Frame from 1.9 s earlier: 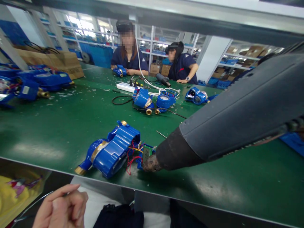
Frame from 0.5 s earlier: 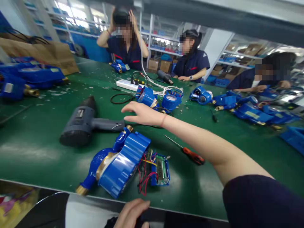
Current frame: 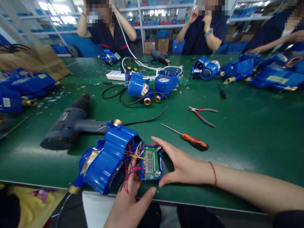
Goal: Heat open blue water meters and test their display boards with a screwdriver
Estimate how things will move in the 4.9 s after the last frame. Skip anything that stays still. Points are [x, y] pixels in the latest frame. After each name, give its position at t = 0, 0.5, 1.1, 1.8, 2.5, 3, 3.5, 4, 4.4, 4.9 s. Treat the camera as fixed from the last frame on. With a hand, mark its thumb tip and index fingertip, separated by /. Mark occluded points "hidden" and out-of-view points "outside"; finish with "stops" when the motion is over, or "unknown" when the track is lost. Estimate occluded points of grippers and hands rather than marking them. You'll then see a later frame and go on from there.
left hand: [151, 182]/[141, 158] [153, 178]/[136, 148] [154, 178]/[133, 149] [149, 183]/[130, 155] [151, 182]/[137, 152] [153, 181]/[134, 151] [150, 184]/[132, 153] stops
right hand: [157, 189]/[151, 140] [159, 183]/[149, 147] [159, 182]/[148, 147] [157, 190]/[150, 144] [148, 189]/[149, 145] [144, 192]/[149, 145] [150, 188]/[151, 143] [152, 188]/[150, 145] [152, 189]/[149, 146] [154, 186]/[149, 148]

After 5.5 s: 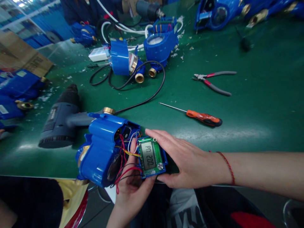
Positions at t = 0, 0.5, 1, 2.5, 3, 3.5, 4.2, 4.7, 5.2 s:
left hand: [154, 169]/[123, 141] [152, 174]/[128, 143] [149, 173]/[137, 148] [140, 157]/[140, 141] [161, 175]/[137, 136] [154, 175]/[130, 139] [152, 178]/[128, 144] [157, 188]/[127, 143] [154, 195]/[128, 144]
right hand: [158, 175]/[146, 132] [160, 172]/[144, 136] [160, 172]/[145, 136] [158, 154]/[156, 158] [160, 179]/[146, 134] [162, 173]/[142, 139] [156, 185]/[139, 143] [155, 192]/[139, 138] [154, 190]/[141, 138]

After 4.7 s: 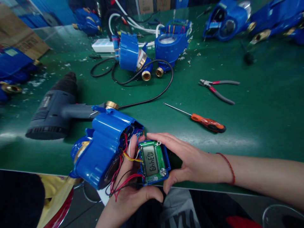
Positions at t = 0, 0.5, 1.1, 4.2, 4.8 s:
orange-handled screwdriver: [196, 118] [196, 118] [196, 118] [211, 170] [208, 168]
left hand: [159, 191]/[130, 141] [156, 199]/[130, 142] [173, 211]/[133, 142] [160, 187]/[131, 138] [161, 187]/[135, 139]
right hand: [160, 196]/[144, 137] [157, 193]/[147, 138] [149, 189]/[143, 146] [220, 169]/[201, 166] [217, 171]/[202, 168]

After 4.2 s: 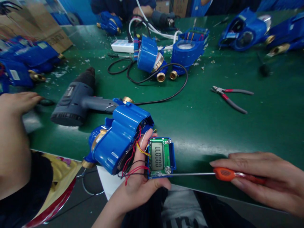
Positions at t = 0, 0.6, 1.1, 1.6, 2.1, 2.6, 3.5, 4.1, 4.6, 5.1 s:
green LCD display board in blue tray: [161, 156] [161, 155] [162, 155] [162, 155] [161, 153] [164, 155] [168, 149] stops
orange-handled screwdriver: [219, 174] [218, 171] [217, 168] [217, 168] [211, 167] [214, 168] [215, 159] [215, 148] [221, 158] [221, 155]
left hand: [168, 182]/[145, 133] [170, 181]/[149, 134] [171, 181]/[149, 132] [170, 181]/[150, 132] [171, 178]/[150, 131] [176, 182]/[157, 135] [178, 176]/[157, 129] [187, 181]/[159, 130] [182, 179]/[154, 128] [182, 178]/[155, 129]
right hand: [229, 173]/[211, 167] [227, 174]/[211, 170] [233, 171]/[210, 159] [225, 170]/[207, 159] [221, 172]/[205, 163] [223, 174]/[209, 165] [223, 168]/[187, 158] [218, 156]/[195, 142] [242, 167]/[202, 157] unknown

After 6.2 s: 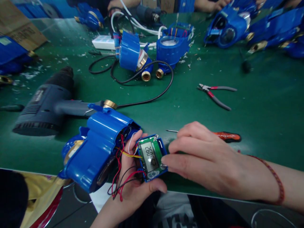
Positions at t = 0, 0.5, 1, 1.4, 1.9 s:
small scrap of clear sealant: [153, 175] [158, 142] [163, 114] [155, 119] [155, 119]
left hand: [166, 188]/[138, 134] [168, 187]/[140, 134] [167, 184]/[137, 131] [166, 179]/[136, 129] [167, 173]/[144, 132]
right hand: [177, 162]/[170, 162] [160, 175]/[161, 174] [176, 115]/[174, 121] [202, 100]/[201, 84] [207, 138]/[204, 124]

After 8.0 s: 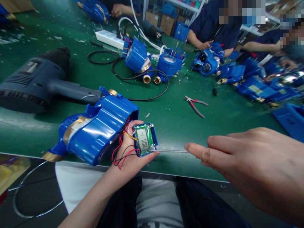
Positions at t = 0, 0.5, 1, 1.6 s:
right hand: [218, 156]/[196, 155] [211, 156]/[195, 157] [211, 155]/[194, 158] [215, 152]/[191, 151]

